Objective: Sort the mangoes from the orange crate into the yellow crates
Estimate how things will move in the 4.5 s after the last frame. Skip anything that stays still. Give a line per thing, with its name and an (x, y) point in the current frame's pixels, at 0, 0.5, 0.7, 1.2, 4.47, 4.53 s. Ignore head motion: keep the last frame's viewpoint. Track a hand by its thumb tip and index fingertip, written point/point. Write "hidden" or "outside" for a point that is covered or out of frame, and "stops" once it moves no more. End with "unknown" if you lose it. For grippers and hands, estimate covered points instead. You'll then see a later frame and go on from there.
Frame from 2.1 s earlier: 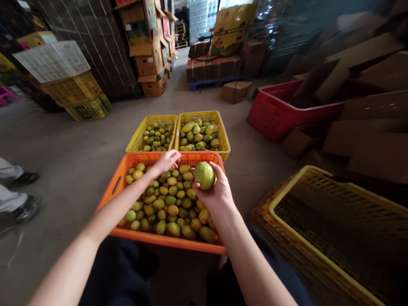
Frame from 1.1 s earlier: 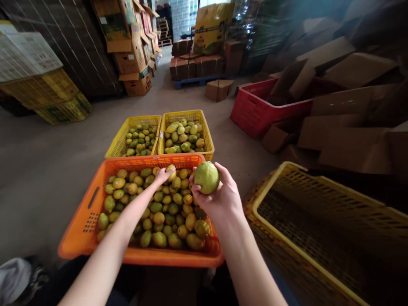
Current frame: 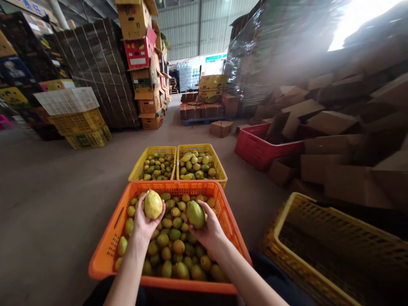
round green mango: (196, 214) (189, 211) (190, 214) (190, 212) (158, 203) (157, 202)
large yellow mango: (153, 204) (153, 210) (152, 212) (154, 212) (162, 228) (167, 223)
left hand: (147, 195)/(151, 193) (145, 199)/(149, 199) (146, 205)/(153, 201) (146, 206)/(152, 202) (151, 202)/(158, 196) (151, 200)/(158, 195)
right hand: (196, 201)/(191, 206) (191, 199)/(186, 204) (190, 202)/(185, 205) (191, 204)/(187, 205) (159, 237)/(154, 216) (164, 230)/(157, 212)

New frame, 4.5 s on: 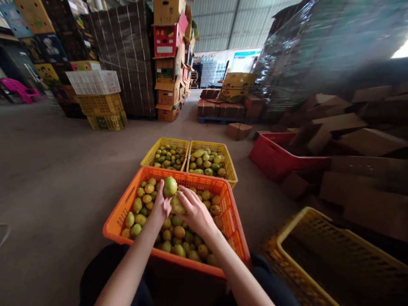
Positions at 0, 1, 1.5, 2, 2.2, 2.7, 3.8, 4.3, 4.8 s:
round green mango: (170, 186) (174, 176) (169, 184) (172, 186) (173, 187) (164, 190) (157, 195) (164, 193) (173, 189)
large yellow mango: (179, 204) (201, 185) (201, 191) (200, 192) (200, 192) (197, 194) (187, 196) (191, 195) (197, 196)
left hand: (165, 183)/(172, 180) (168, 178)/(174, 174) (165, 174)/(173, 177) (169, 176)/(173, 179) (169, 180)/(177, 180) (159, 180)/(169, 181) (150, 190)/(160, 187) (160, 183)/(166, 185) (167, 183)/(174, 184)
right hand: (176, 210)/(172, 194) (206, 181)/(199, 178) (205, 180)/(197, 183) (202, 182)/(196, 184) (204, 184)/(197, 187) (200, 183)/(193, 186) (187, 187)/(183, 188) (195, 185)/(189, 187) unknown

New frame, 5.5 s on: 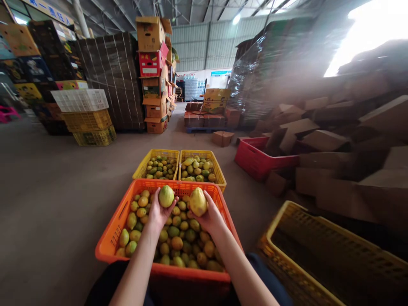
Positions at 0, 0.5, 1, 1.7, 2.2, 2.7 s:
round green mango: (166, 196) (169, 196) (174, 218) (183, 259) hidden hidden
large yellow mango: (198, 201) (196, 199) (196, 192) (207, 201) (196, 191) (188, 183)
right hand: (202, 191)/(195, 194) (200, 192)/(192, 194) (190, 197)/(198, 189) (203, 192)/(205, 192) unknown

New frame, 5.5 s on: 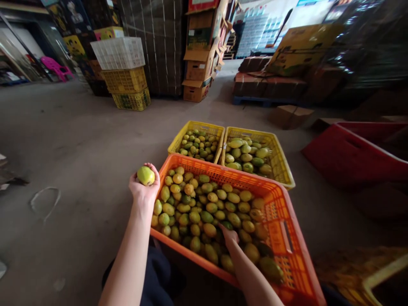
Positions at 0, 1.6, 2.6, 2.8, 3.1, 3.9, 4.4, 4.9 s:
small yellow-green mango: (146, 176) (240, 203) (240, 198) (241, 198) (243, 199) (231, 198) (222, 196) (216, 194)
large dark green mango: (226, 227) (259, 200) (252, 195) (255, 197) (260, 199) (256, 205) (257, 210) (251, 209)
left hand: (139, 172)/(141, 165) (238, 192)/(242, 194) (250, 216)/(242, 187) (250, 217)/(244, 187) (247, 202)/(239, 188) (225, 184)/(241, 196) (216, 181)/(228, 186) (212, 182)/(220, 188)
right hand: (216, 219)/(225, 229) (279, 204)/(262, 198) (255, 214)/(271, 190) (258, 214)/(274, 191) (280, 214)/(280, 199) (277, 202)/(271, 203) (274, 203)/(267, 205) (265, 207)/(260, 205)

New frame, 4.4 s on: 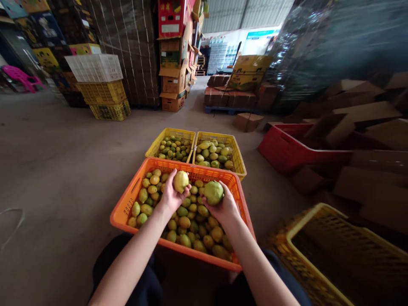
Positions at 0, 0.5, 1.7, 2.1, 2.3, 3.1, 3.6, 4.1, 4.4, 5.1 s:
small yellow-green mango: (181, 181) (178, 181) (179, 181) (180, 170) (186, 173) (188, 173) (184, 172) (182, 174) (181, 176) (182, 180)
large dark green mango: (214, 193) (210, 194) (205, 189) (205, 183) (207, 181) (205, 179) (200, 179) (197, 181) (196, 184) (207, 183)
left hand: (176, 170)/(185, 173) (175, 172)/(181, 177) (176, 172)/(181, 176) (189, 175)/(178, 162) (194, 183)/(186, 164) (182, 174)/(183, 170) (179, 171)/(179, 167) (181, 171)/(179, 168) (186, 175)/(183, 170) (177, 174)/(183, 169)
right hand: (217, 182)/(212, 183) (214, 187)/(210, 186) (206, 181)/(204, 182) (195, 187)/(206, 177) (198, 187)/(210, 172) (212, 180)/(209, 176) (209, 178)/(205, 174) (207, 180)/(203, 177) (202, 181)/(198, 180) (215, 177)/(201, 178)

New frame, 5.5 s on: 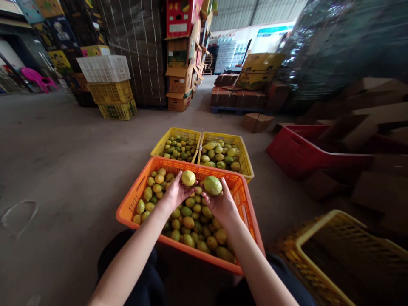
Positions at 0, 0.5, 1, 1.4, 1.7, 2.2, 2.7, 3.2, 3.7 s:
small yellow-green mango: (188, 178) (187, 181) (190, 176) (191, 176) (193, 176) (187, 178) (201, 226) hidden hidden
large dark green mango: (213, 186) (212, 185) (213, 183) (213, 181) (212, 182) (216, 184) (233, 191) (213, 212) (218, 176)
left hand: (182, 171)/(192, 175) (184, 176)/(190, 177) (196, 181)/(192, 167) (196, 181)/(191, 167) (193, 177)/(190, 169) (185, 170)/(194, 171) (210, 230)/(206, 222) (180, 188)/(180, 188) (175, 187)/(175, 188)

